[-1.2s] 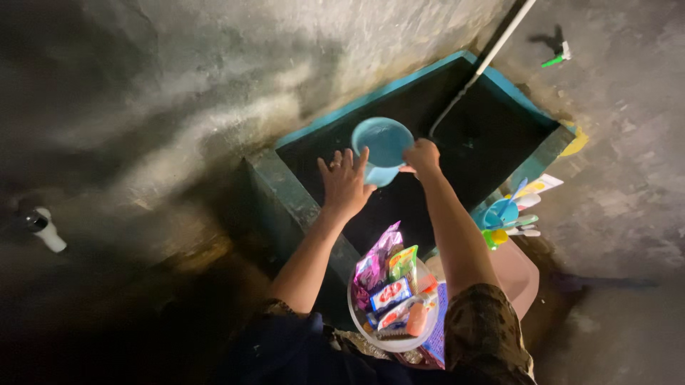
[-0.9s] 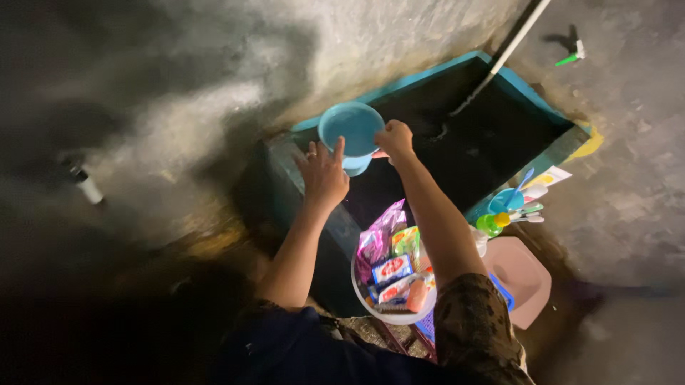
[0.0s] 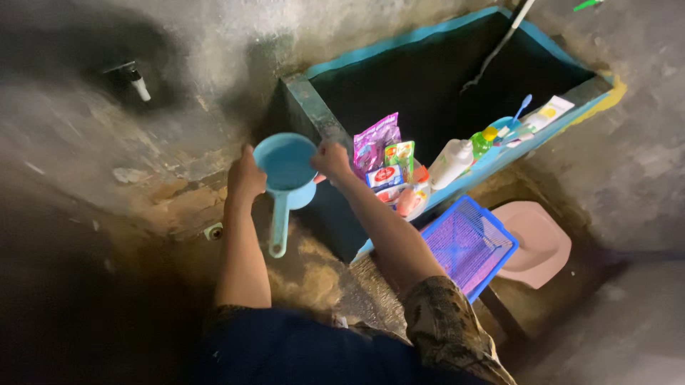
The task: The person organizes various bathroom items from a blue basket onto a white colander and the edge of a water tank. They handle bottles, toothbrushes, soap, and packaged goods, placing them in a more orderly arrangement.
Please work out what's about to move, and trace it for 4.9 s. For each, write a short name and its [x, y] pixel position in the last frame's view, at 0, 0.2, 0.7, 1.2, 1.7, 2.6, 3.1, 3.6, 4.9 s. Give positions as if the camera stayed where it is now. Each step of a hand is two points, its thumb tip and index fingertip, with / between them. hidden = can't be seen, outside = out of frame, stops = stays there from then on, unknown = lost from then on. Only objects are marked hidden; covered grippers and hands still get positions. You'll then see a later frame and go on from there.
light blue water dipper: [287, 171] [280, 187] [285, 211] [325, 255] [401, 286] [493, 337] [517, 351] [535, 364] [551, 374]
blue plastic basket: [462, 248] [462, 248] [462, 248] [462, 248] [462, 248] [466, 250] [482, 245] [506, 253] [512, 269]
left hand: [260, 169]/[251, 148] [250, 184]/[243, 164] [258, 212]/[251, 197] [300, 251]/[297, 234] [374, 277]/[375, 260] [442, 287]/[448, 278] [465, 267]/[474, 267] [463, 242]/[461, 238] [500, 264]/[492, 255]
right hand: [316, 159]/[319, 157] [308, 175]/[311, 174] [297, 240]/[286, 258] [316, 294]/[312, 293] [387, 321]/[388, 325] [468, 358]/[466, 361] [486, 368]/[485, 371] [502, 380]/[501, 384] outside

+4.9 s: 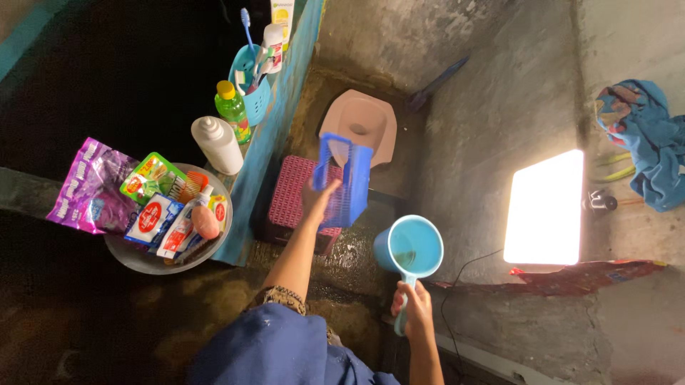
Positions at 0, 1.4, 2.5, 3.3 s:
light blue water dipper: [412, 247] [358, 207] [346, 179] [348, 148]
blue plastic basket: [344, 181] [319, 188] [304, 196] [309, 199]
left hand: [335, 182]/[325, 178] [321, 228]/[324, 225] [311, 170]/[318, 176] [319, 161]/[320, 162]
right hand: [401, 283]/[401, 286] [363, 241]/[367, 245] [354, 209]/[359, 207] [352, 178]/[362, 173]

